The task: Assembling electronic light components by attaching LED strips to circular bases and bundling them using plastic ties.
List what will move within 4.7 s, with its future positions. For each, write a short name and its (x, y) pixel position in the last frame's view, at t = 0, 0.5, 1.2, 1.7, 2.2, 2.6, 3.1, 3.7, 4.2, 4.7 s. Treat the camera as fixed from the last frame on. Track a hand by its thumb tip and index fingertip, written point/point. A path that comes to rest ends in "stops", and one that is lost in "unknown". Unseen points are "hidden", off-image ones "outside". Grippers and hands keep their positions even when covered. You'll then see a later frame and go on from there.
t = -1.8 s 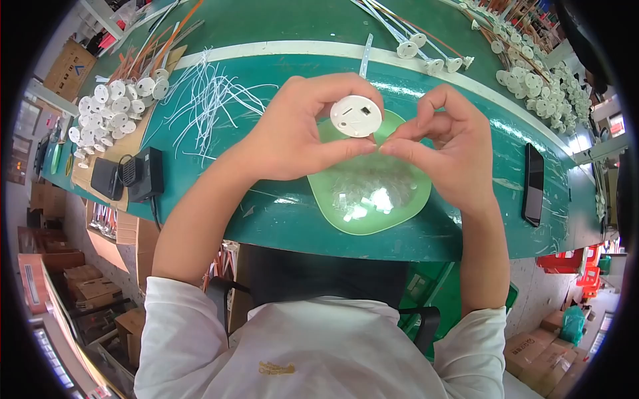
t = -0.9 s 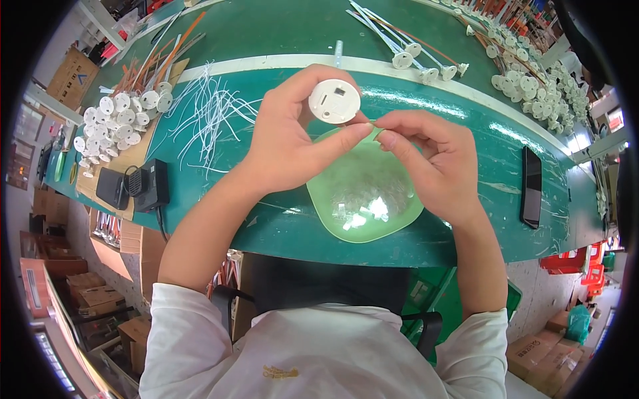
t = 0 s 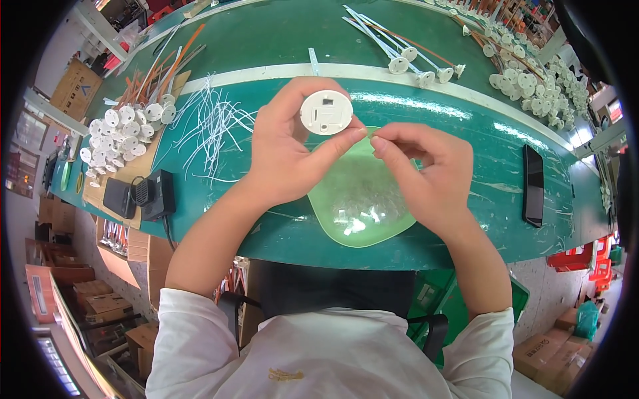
white LED strip with round base: (326, 112) (332, 117) (370, 122) (361, 122) (360, 126) (363, 138) (361, 134) hidden hidden hidden
left hand: (359, 136)/(348, 99) (360, 139)/(354, 107) (367, 148)/(384, 95) (366, 150)/(367, 95) (364, 151)/(366, 98) (360, 161)/(373, 116) (360, 155)/(372, 111) (124, 69)/(122, 63) (113, 82)/(108, 64) (349, 359)/(361, 373)
right hand: (380, 142)/(380, 135) (384, 146)/(382, 139) (401, 142)/(406, 133) (395, 146)/(395, 140) (393, 145)/(396, 142) (389, 151)/(387, 150) (381, 149)/(379, 140) (382, 146)/(382, 138) (380, 156)/(382, 155) (390, 132)/(393, 128)

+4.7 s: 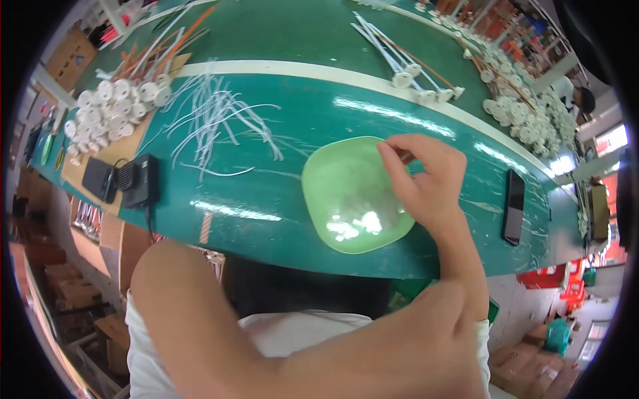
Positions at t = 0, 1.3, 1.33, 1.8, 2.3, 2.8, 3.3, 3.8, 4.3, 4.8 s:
white LED strip with round base: (444, 96) (431, 119) (415, 126) (385, 144) (380, 136) (377, 142) (358, 136) (340, 108) (351, 105) (386, 125)
left hand: (358, 363)/(377, 375) (373, 128)/(382, 106) (376, 132)/(386, 104) (380, 157)/(393, 104) (375, 148)/(375, 124) (372, 140)/(370, 130) (381, 141)/(392, 109) (362, 100)/(364, 107) (359, 106)/(379, 92) (379, 144)/(398, 96)
right hand: (391, 145)/(395, 141) (436, 100)/(426, 99) (427, 103)/(415, 103) (391, 129)/(388, 121) (390, 149)/(399, 139) (392, 146)/(397, 138) (387, 148)/(384, 133) (359, 159)/(357, 150) (360, 176)/(352, 162) (396, 149)/(396, 140)

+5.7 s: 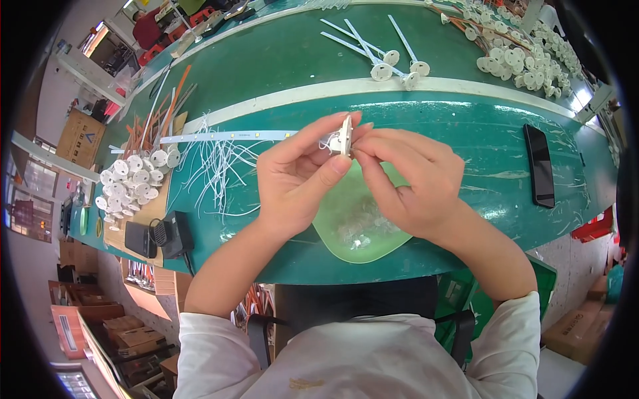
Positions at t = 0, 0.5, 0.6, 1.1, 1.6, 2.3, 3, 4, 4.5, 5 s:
white LED strip with round base: (342, 138) (351, 147) (354, 147) (219, 78) hidden hidden hidden hidden hidden hidden
white LED strip with round base: (381, 72) (381, 72) (381, 72) (381, 72) (381, 72) (376, 79) (357, 155) (325, 115) (330, 132) (331, 134)
left hand: (348, 162)/(348, 111) (355, 172)/(356, 122) (357, 172)/(358, 123) (226, 81)/(224, 68) (116, 151)/(107, 139) (333, 125)/(334, 117) (354, 173)/(356, 133) (322, 124)/(270, 75) (344, 150)/(348, 123) (351, 171)/(351, 129)
right hand: (368, 152)/(365, 144) (376, 156)/(371, 150) (375, 156)/(371, 151) (378, 144)/(372, 129) (380, 131)/(382, 125) (390, 83)/(382, 73) (374, 158)/(361, 150) (392, 204)/(385, 197) (372, 174)/(374, 165) (376, 169)/(367, 155)

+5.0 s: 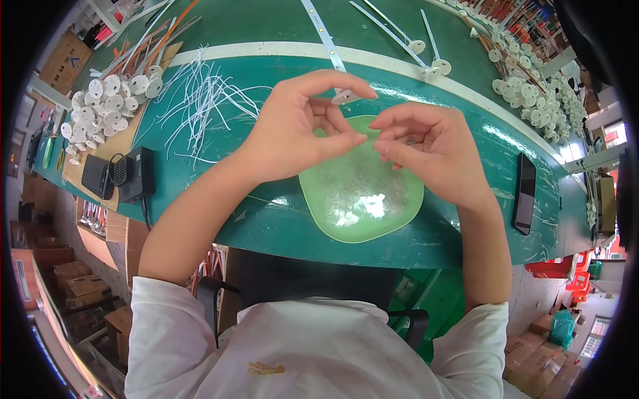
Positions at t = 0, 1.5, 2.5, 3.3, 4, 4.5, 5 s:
white LED strip with round base: (345, 96) (346, 83) (369, 98) (362, 85) (92, 75) hidden hidden
white LED strip with round base: (432, 74) (432, 74) (432, 74) (432, 74) (432, 74) (433, 76) (380, 108)
left hand: (357, 141)/(371, 97) (356, 123)/(362, 74) (355, 110)/(362, 72) (348, 93)/(356, 69) (96, 70)/(92, 60) (352, 70)/(354, 75) (376, 130)/(389, 82)
right hand: (384, 146)/(378, 129) (376, 129)/(374, 122) (389, 127)/(393, 118) (378, 115)/(379, 98) (402, 108)/(397, 110) (428, 76)/(432, 68) (397, 118)/(398, 100)

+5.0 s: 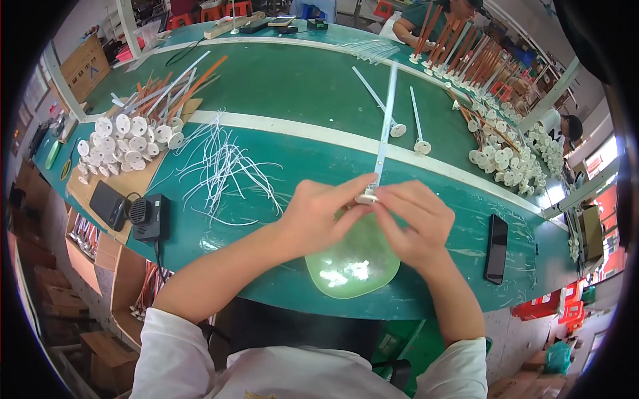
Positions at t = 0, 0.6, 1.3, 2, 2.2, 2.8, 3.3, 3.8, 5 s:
white LED strip with round base: (368, 197) (363, 211) (349, 186) (355, 194) (354, 190) (352, 191) (354, 196) (345, 186) (348, 201)
left hand: (364, 211)/(377, 174) (356, 221)/(378, 177) (357, 193)/(364, 177) (362, 200)/(367, 186) (362, 198)/(367, 184) (364, 200)/(365, 184) (368, 212)/(372, 191) (363, 200)/(364, 177) (368, 212)/(366, 191)
right hand: (381, 202)/(383, 190) (381, 213)/(382, 204) (384, 215)/(381, 213) (373, 266)/(368, 260) (368, 255)/(367, 250) (376, 218)/(375, 211) (379, 218)/(402, 197) (378, 211)/(377, 201) (383, 212)/(384, 202)

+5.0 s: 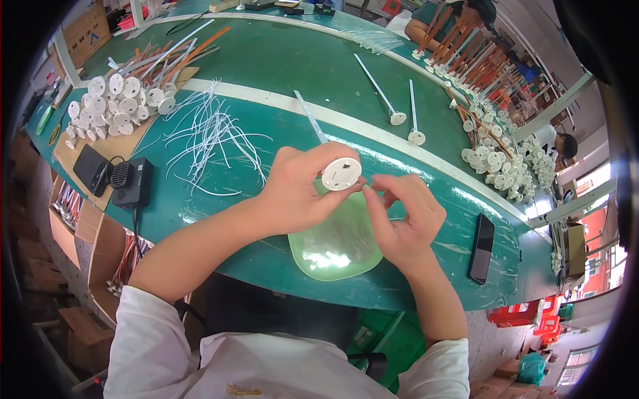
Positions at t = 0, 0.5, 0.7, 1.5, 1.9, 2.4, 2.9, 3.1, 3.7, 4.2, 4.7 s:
white LED strip with round base: (341, 174) (336, 165) (334, 165) (360, 175) (356, 184) (220, 25) (114, 63) hidden hidden hidden hidden
white LED strip with round base: (397, 118) (397, 118) (397, 118) (397, 118) (397, 118) (397, 118) (397, 118) (397, 118) (397, 118) (401, 119) (374, 179)
left hand: (360, 189)/(361, 167) (356, 184)/(356, 162) (351, 182)/(352, 161) (353, 198)/(378, 150) (352, 208)/(370, 157) (219, 39)/(222, 25) (118, 65)/(127, 55) (120, 70)/(132, 52) (353, 129)/(342, 123) (343, 144)/(338, 145) (353, 182)/(363, 174)
right hand: (375, 191)/(378, 180) (374, 190)/(376, 186) (370, 191)/(371, 183) (385, 194)/(388, 192) (375, 200)/(381, 197) (385, 185)/(385, 169) (379, 191)/(373, 189) (381, 192)/(375, 190) (384, 187)/(385, 190) (407, 125)/(405, 113) (383, 195)/(390, 184)

